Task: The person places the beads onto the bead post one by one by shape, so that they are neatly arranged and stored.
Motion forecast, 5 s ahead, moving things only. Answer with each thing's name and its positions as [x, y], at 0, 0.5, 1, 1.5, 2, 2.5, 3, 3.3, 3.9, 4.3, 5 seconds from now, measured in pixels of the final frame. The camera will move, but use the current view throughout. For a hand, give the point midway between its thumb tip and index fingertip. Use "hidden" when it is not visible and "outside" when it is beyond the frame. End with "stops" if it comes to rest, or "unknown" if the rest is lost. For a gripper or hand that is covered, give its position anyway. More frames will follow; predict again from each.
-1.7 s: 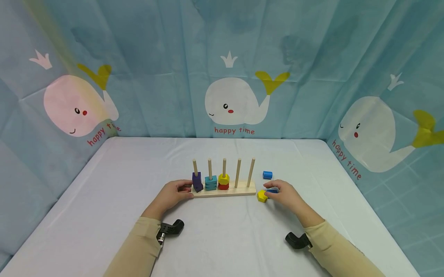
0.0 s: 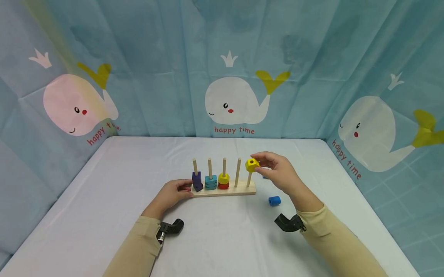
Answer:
yellow wooden bead: [252, 165] [231, 158] [227, 153] [225, 156] [224, 164] [223, 171] stops
right hand: [249, 163] [229, 157] [224, 153] [222, 155] [224, 161] [222, 171] [222, 172] [225, 170] [238, 173] [260, 179] [270, 197]

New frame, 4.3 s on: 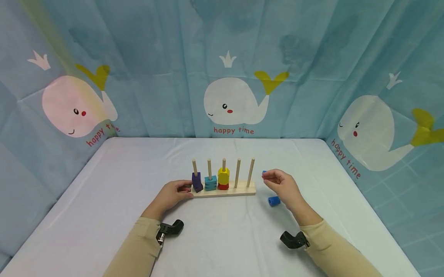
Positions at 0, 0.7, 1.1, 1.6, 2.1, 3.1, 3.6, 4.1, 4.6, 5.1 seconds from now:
blue cylindrical bead: [274, 201] [274, 201] [274, 201] [271, 188] [266, 159] [240, 154] [240, 158] [238, 168] [237, 178] [235, 184]
right hand: [259, 179] [270, 197] [269, 202] [265, 190] [259, 158] [235, 154] [235, 159] [234, 171] [233, 180] [234, 184]

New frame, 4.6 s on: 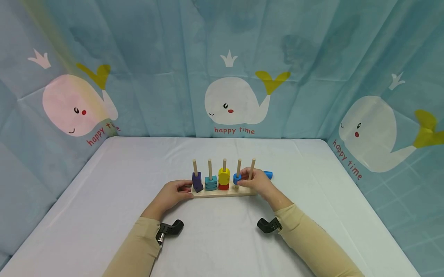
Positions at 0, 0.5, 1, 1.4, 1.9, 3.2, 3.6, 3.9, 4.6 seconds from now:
blue cylindrical bead: [268, 175] [268, 175] [268, 175] [268, 175] [267, 175] [242, 154] [240, 160] [239, 164] [237, 176]
right hand: [233, 180] [234, 184] [249, 175] [262, 170] [260, 176] [237, 151] [235, 156] [235, 159] [232, 178]

